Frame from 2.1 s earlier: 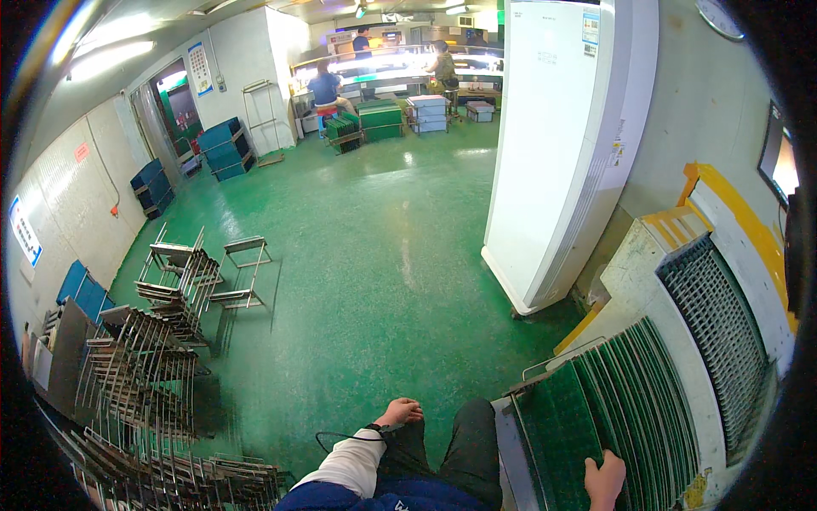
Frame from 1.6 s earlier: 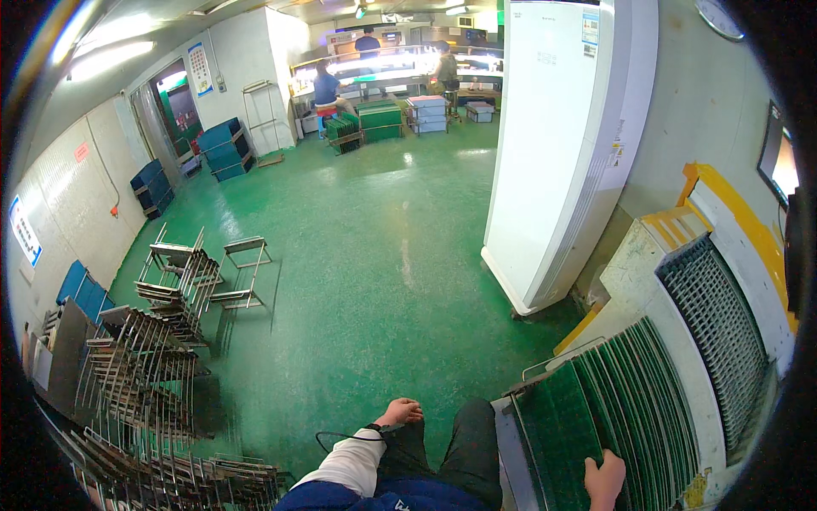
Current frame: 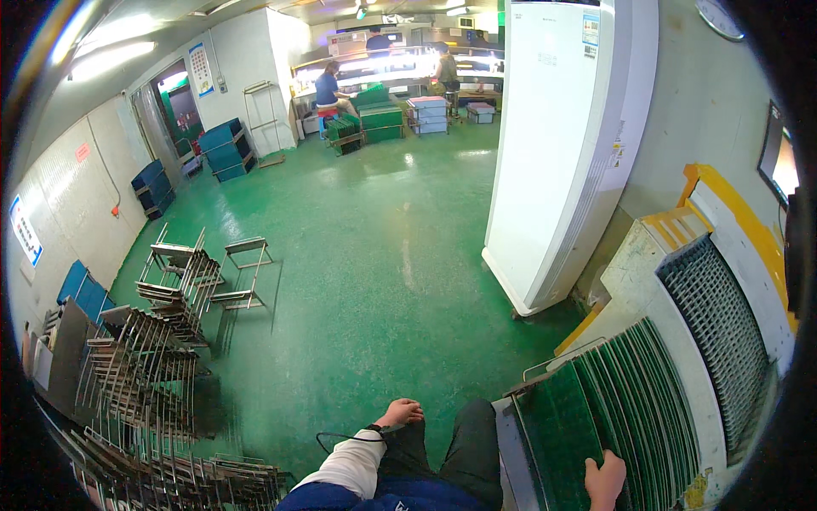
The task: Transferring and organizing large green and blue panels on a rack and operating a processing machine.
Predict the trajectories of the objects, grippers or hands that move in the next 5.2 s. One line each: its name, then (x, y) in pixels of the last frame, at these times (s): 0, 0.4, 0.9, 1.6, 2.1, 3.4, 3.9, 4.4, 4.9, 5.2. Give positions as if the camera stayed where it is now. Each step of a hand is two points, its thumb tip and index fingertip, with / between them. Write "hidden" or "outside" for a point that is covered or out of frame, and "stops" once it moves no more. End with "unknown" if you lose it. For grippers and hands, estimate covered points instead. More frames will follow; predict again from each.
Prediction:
large green circuit panel: (559, 434) (559, 434) (559, 434) (558, 435) (561, 436) (729, 356) (730, 341) (740, 324) stops
right hand: (589, 465)/(600, 460) (589, 466)/(600, 462) (590, 465)/(601, 461) (589, 465)/(602, 459) (591, 465)/(603, 458) (734, 419)/(737, 414) (733, 376)/(729, 375) (704, 354)/(713, 350) (711, 343)/(721, 340) (712, 363)/(719, 360)

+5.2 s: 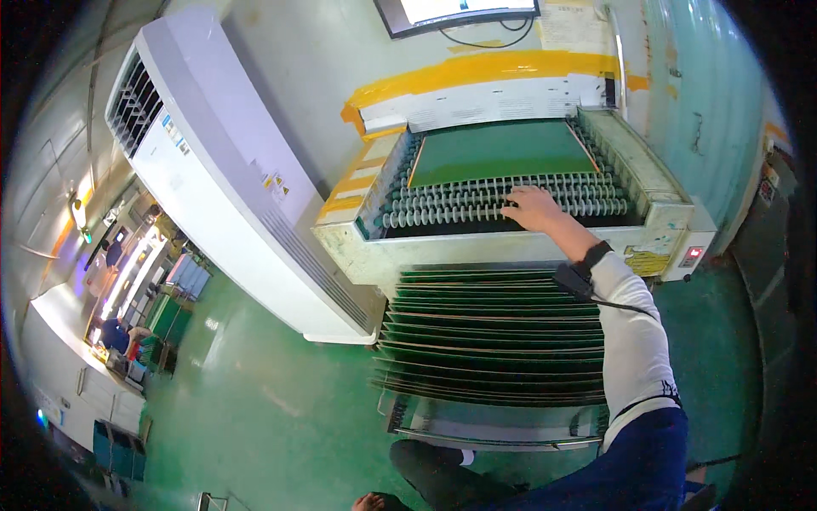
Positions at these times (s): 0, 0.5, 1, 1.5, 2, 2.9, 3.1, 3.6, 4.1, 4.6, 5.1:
large green circuit panel: (488, 409) (488, 409) (488, 409) (488, 409) (495, 414) (500, 210) (500, 221) (511, 218) (507, 213) (506, 209) (508, 204)
left hand: (370, 493)/(375, 493) (340, 402)/(337, 399) (471, 431)/(468, 397) (465, 446)/(464, 413) (463, 438)/(459, 412) (455, 460)/(452, 442) (454, 457)/(451, 441) (458, 425)/(459, 410) (525, 363)/(520, 344) (544, 367)/(537, 328) (547, 368)/(539, 326)
right hand: (506, 212)/(513, 197) (547, 304)/(545, 277) (538, 444)/(532, 405) (522, 456)/(512, 426) (508, 416)/(510, 405) (624, 216)/(608, 205) (574, 268)/(569, 260) (537, 262)/(531, 263) (529, 255)/(525, 259) (524, 253)/(520, 258) (520, 244)/(517, 250)

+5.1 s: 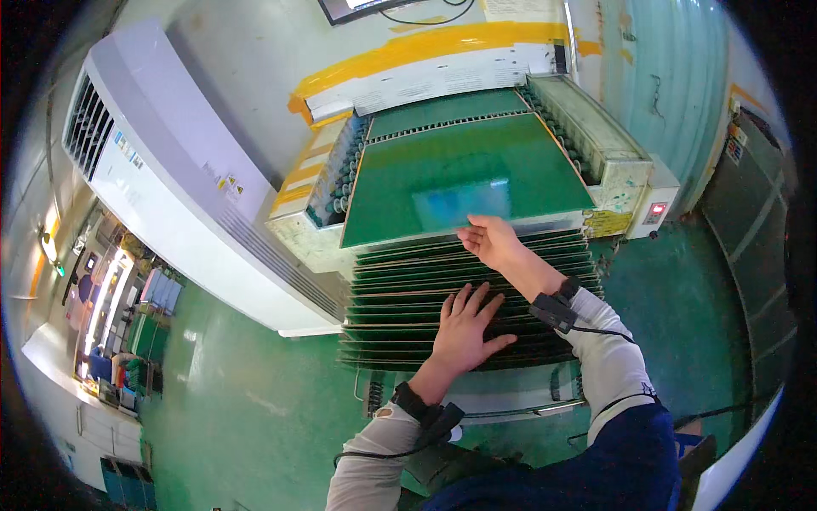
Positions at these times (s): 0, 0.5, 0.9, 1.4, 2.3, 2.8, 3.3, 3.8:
large green circuit panel: (457, 176) (455, 173) (456, 149) stops
left hand: (512, 336)/(499, 294) (510, 335)/(497, 294) (506, 338)/(497, 298) (506, 340)/(498, 300) (539, 355)/(536, 309) unknown
right hand: (472, 215)/(470, 222) (466, 210)/(463, 217) (464, 211)/(456, 228) (636, 219)/(634, 226) (647, 235)/(649, 237) stops

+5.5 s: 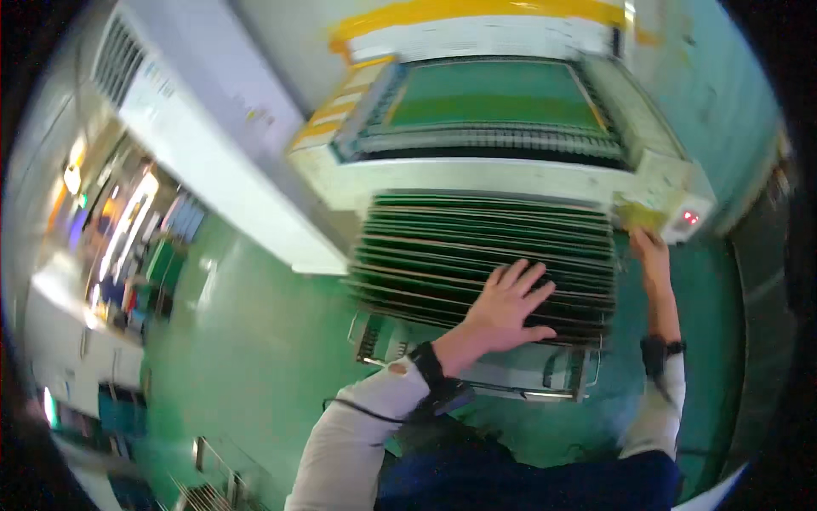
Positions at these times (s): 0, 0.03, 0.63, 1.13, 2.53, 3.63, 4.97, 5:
left hand: (549, 331)/(550, 283) (548, 332)/(549, 283) (483, 351)/(475, 312) (448, 366)/(438, 331) (411, 394)/(403, 381) (440, 449)/(438, 445) (434, 437)/(439, 428) (436, 437)/(442, 428)
right hand: (636, 223)/(632, 223) (631, 228)/(627, 227) (509, 327)/(503, 306) (466, 358)/(455, 341) (458, 340)/(470, 324) (424, 349)/(437, 326) (467, 314)/(477, 297) (470, 316)/(480, 297)

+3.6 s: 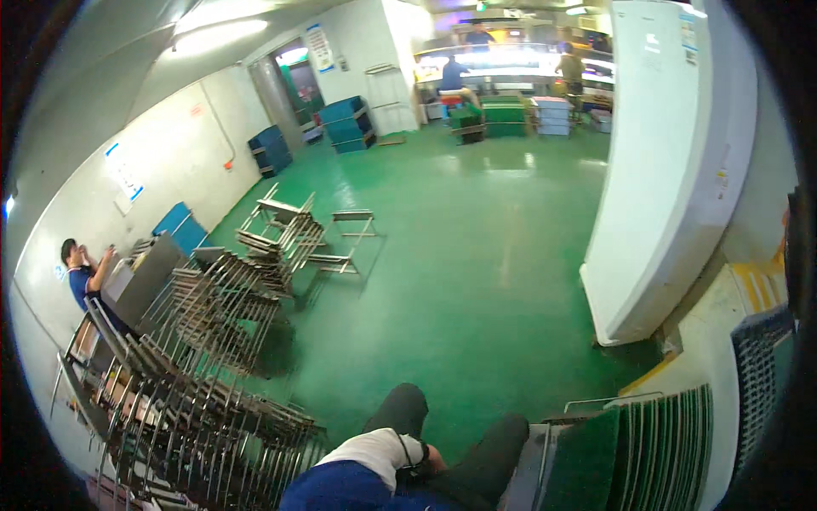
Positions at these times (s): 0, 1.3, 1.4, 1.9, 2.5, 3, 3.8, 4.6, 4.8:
left hand: (438, 477)/(442, 473) (454, 476)/(464, 478) (454, 477)/(465, 480) (444, 477)/(455, 482) (440, 485)/(443, 487) (450, 484)/(457, 485) (442, 476)/(450, 477) (446, 474)/(447, 477) (436, 483)/(445, 485)
right hand: (588, 510)/(606, 506) outside outside outside outside outside outside stops

